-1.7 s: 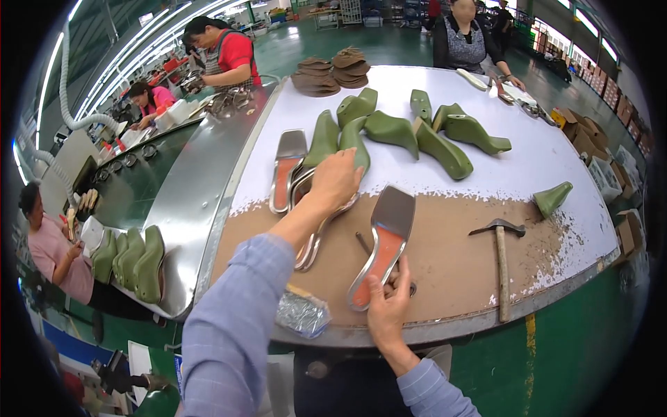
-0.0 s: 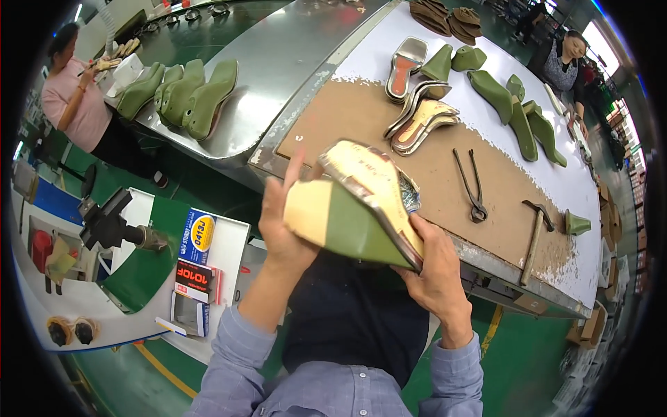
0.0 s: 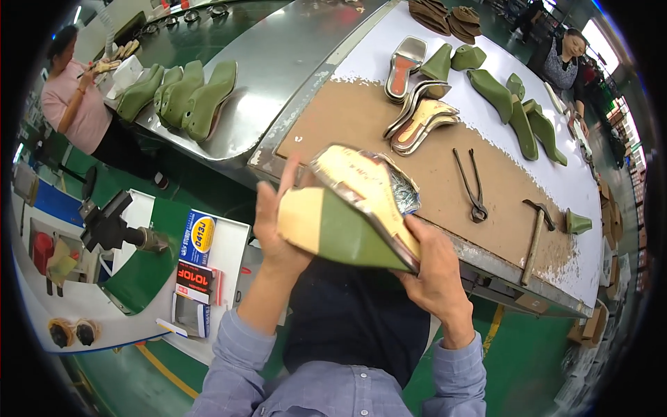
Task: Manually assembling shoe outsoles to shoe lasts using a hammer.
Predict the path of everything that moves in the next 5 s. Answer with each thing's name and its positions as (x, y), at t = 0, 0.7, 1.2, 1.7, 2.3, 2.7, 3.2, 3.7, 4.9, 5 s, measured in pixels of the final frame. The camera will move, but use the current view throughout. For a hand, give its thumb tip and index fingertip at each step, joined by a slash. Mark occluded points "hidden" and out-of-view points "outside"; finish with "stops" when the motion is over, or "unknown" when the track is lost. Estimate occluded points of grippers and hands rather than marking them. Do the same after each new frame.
hammer with wooden handle: (536, 236) (536, 236) (536, 236) (536, 236) (536, 236) (536, 236) (554, 240) (447, 270) (516, 271) (551, 275)
green shoe last: (342, 229) (325, 251) (310, 236) (316, 225) (337, 259) (335, 252) (339, 253) (335, 250) (336, 257) (333, 256)
orange and cream shoe sole: (370, 201) (336, 236) (324, 220) (320, 210) (343, 242) (343, 236) (348, 237) (342, 232) stops
left hand: (253, 185)/(299, 153) (389, 192)/(392, 182) (385, 187)/(383, 178) (373, 227)/(386, 216) (385, 242)/(387, 233) (386, 250)/(389, 245) (388, 253)/(392, 247) (391, 252)/(391, 245) (361, 269)/(376, 236) (360, 269)/(376, 236)
right hand: (401, 267)/(410, 218) (370, 260)/(363, 230) (355, 253)/(355, 214) (364, 254)/(359, 231) (373, 270)/(381, 233) (492, 247)/(512, 232) (533, 272)/(546, 258) (451, 321)/(462, 297) (486, 335)/(514, 310) (502, 344)/(532, 317)

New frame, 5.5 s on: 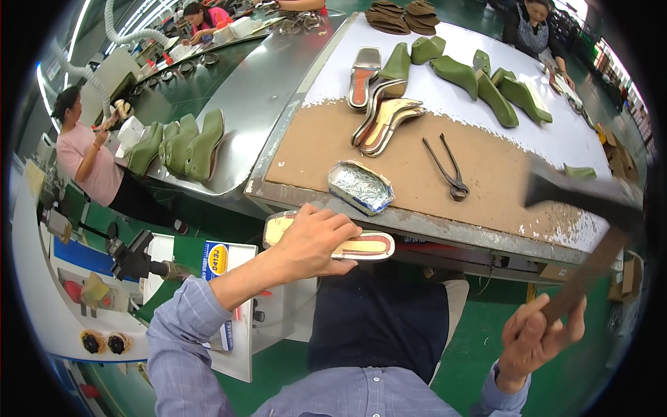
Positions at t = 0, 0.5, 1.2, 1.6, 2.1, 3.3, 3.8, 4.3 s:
hammer with wooden handle: (596, 255) (485, 280) (494, 274) (504, 212) (524, 199) (517, 196) (520, 198) (523, 205)
green shoe last: (318, 257) (320, 257) (320, 258) (316, 255) (229, 112) (216, 145) stops
orange and cream shoe sole: (328, 240) (332, 239) (329, 240) (325, 237) (223, 143) (236, 148) stops
orange and cream shoe sole: (363, 77) (363, 77) (363, 77) (363, 77) (363, 77) (363, 77) (362, 72) (338, 86)
stack of cream, silver-edged soles: (385, 120) (385, 120) (385, 120) (385, 120) (385, 120) (386, 119) (417, 135) (417, 135)
stack of orange and grey soles: (362, 82) (362, 82) (362, 82) (362, 82) (362, 82) (362, 82) (361, 79) (357, 105)
left hand: (351, 263)/(354, 235) (353, 262)/(360, 234) (353, 265)/(353, 235) (343, 261)/(353, 227) (211, 115)/(201, 109) (372, 124)/(361, 114) (359, 103)/(341, 82) (331, 120)/(310, 106)
right hand: (507, 329)/(542, 302) (456, 320)/(460, 319) (450, 331)/(488, 310) (495, 268)/(507, 248) (525, 234)/(526, 218) (517, 239)/(518, 223) (516, 243)/(518, 226) (508, 122)/(524, 117)

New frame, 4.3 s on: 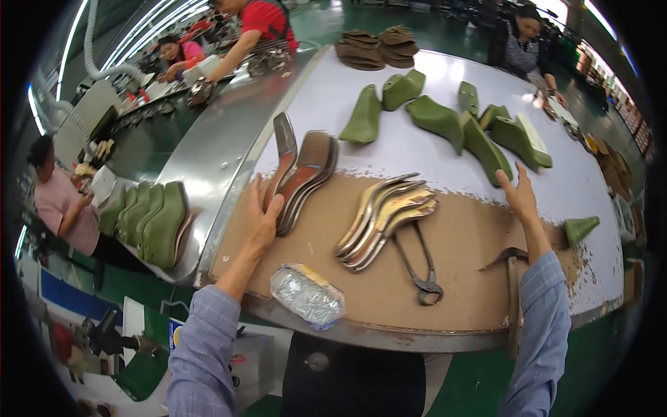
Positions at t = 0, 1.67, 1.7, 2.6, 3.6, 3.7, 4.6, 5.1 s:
hammer with wooden handle: (514, 287) (514, 287) (514, 287) (514, 287) (514, 287) (514, 287) (511, 277) (482, 320)
green shoe last: (486, 151) (286, 372) (286, 372) (272, 360) (280, 352) (280, 352) (260, 371) (260, 368)
orange and cream shoe sole: (281, 158) (207, 373) (202, 376) (267, 361) (260, 357) (260, 358) (252, 378) (253, 374)
left hand: (279, 198)/(258, 177) (206, 357)/(215, 290) (195, 349)/(204, 285) (312, 292)/(304, 282) (327, 279)/(333, 270) (327, 284)/(333, 275) (310, 355)/(309, 353) (310, 350)/(309, 348)
right hand: (498, 173)/(517, 162) (327, 382)/(338, 365) (333, 374)/(342, 366) (313, 366)/(308, 354) (322, 361)/(315, 354) (322, 362)/(317, 355) (507, 302)/(521, 282) (475, 364)/(487, 338)

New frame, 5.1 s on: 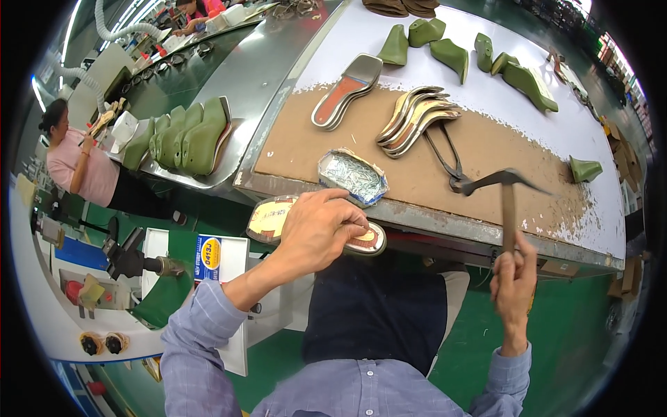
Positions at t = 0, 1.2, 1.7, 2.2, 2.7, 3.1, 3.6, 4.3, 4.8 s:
hammer with wooden handle: (509, 211) (448, 238) (432, 219) (475, 209) (493, 242) (511, 249) (409, 255) (527, 190) (528, 192)
green shoe last: (311, 244) (311, 244) (309, 249) (309, 247) (313, 248) (313, 247) (313, 246) (234, 133) (246, 117)
orange and cream shoe sole: (316, 228) (318, 228) (316, 232) (316, 231) (318, 231) (319, 231) (320, 229) (279, 150) (261, 113)
left hand: (359, 228)/(358, 226) (350, 252)/(349, 218) (351, 250)/(344, 217) stops
right hand: (505, 258)/(514, 232) (453, 304)/(464, 271) (452, 284)/(457, 246) (470, 282)/(489, 245) (451, 307)/(476, 280) (458, 315)/(499, 287) (413, 297)/(419, 274) (523, 225)/(523, 213) (525, 229)/(525, 218)

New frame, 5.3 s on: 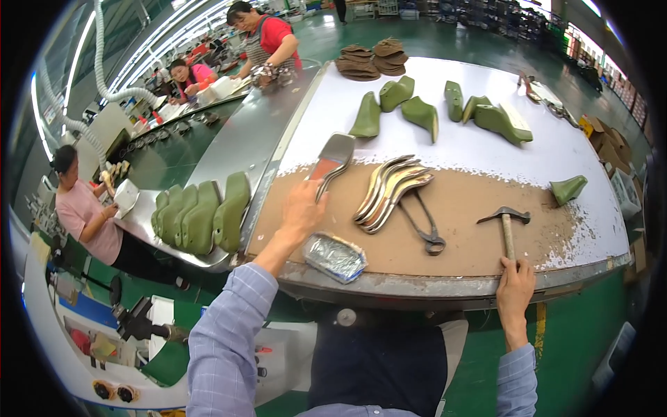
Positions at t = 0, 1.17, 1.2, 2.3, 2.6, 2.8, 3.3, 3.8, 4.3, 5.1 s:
hammer with wooden handle: (508, 235) (497, 248) stops
green shoe last: (567, 189) (559, 196) (559, 199) (556, 214) (551, 202) (570, 205) (325, 207) (283, 246) (285, 296) (302, 295)
orange and cream shoe sole: (329, 167) (316, 105) (315, 104) (344, 146) (331, 184) (336, 170) (347, 162) (318, 244) (295, 310) (302, 309)
left hand: (323, 194)/(320, 181) (325, 140)/(314, 122) (325, 138)/(314, 121) (344, 156)/(343, 153) (334, 187)/(343, 190) (340, 177)/(343, 169) (293, 181)/(334, 174) (256, 208)/(305, 194) (249, 289)/(252, 266) (341, 217)/(330, 216)
right hand: (506, 272)/(506, 260) (549, 236)/(551, 223) (553, 244)/(554, 230) (529, 207)/(546, 195) (533, 189)/(544, 190) (564, 197)/(566, 190) (358, 192)/(355, 171) (323, 274)/(332, 231) (343, 322)/(325, 306) (345, 326)/(332, 307)

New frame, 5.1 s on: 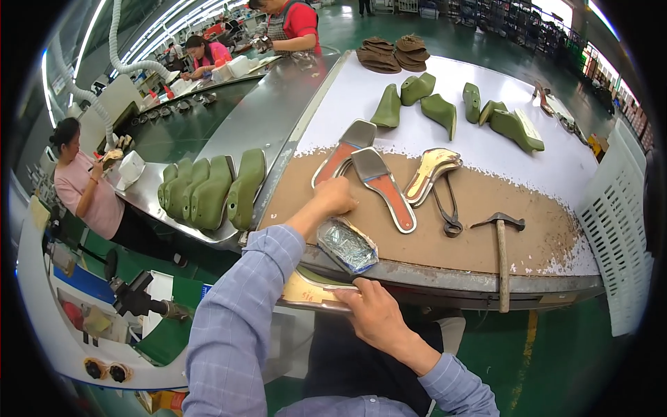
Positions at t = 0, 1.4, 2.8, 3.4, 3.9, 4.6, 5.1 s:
hammer with wooden handle: (502, 252) (502, 252) (469, 289) (401, 295) (407, 290) (502, 234) (515, 227)
green shoe last: (318, 278) (309, 301) (308, 302) (310, 303) (307, 302) (318, 303) (270, 192)
left hand: (352, 204)/(341, 202) (339, 294)/(341, 288) (337, 316)/(339, 283) (342, 315)/(341, 285) (341, 315)/(338, 285) (340, 312)/(352, 272) (275, 225)/(253, 216)
right hand: (352, 313)/(342, 292) (388, 309)/(403, 275) (460, 345)/(475, 315) (430, 343)/(426, 317) (433, 336)/(431, 309) (510, 270)/(508, 252) (513, 263)/(512, 252)

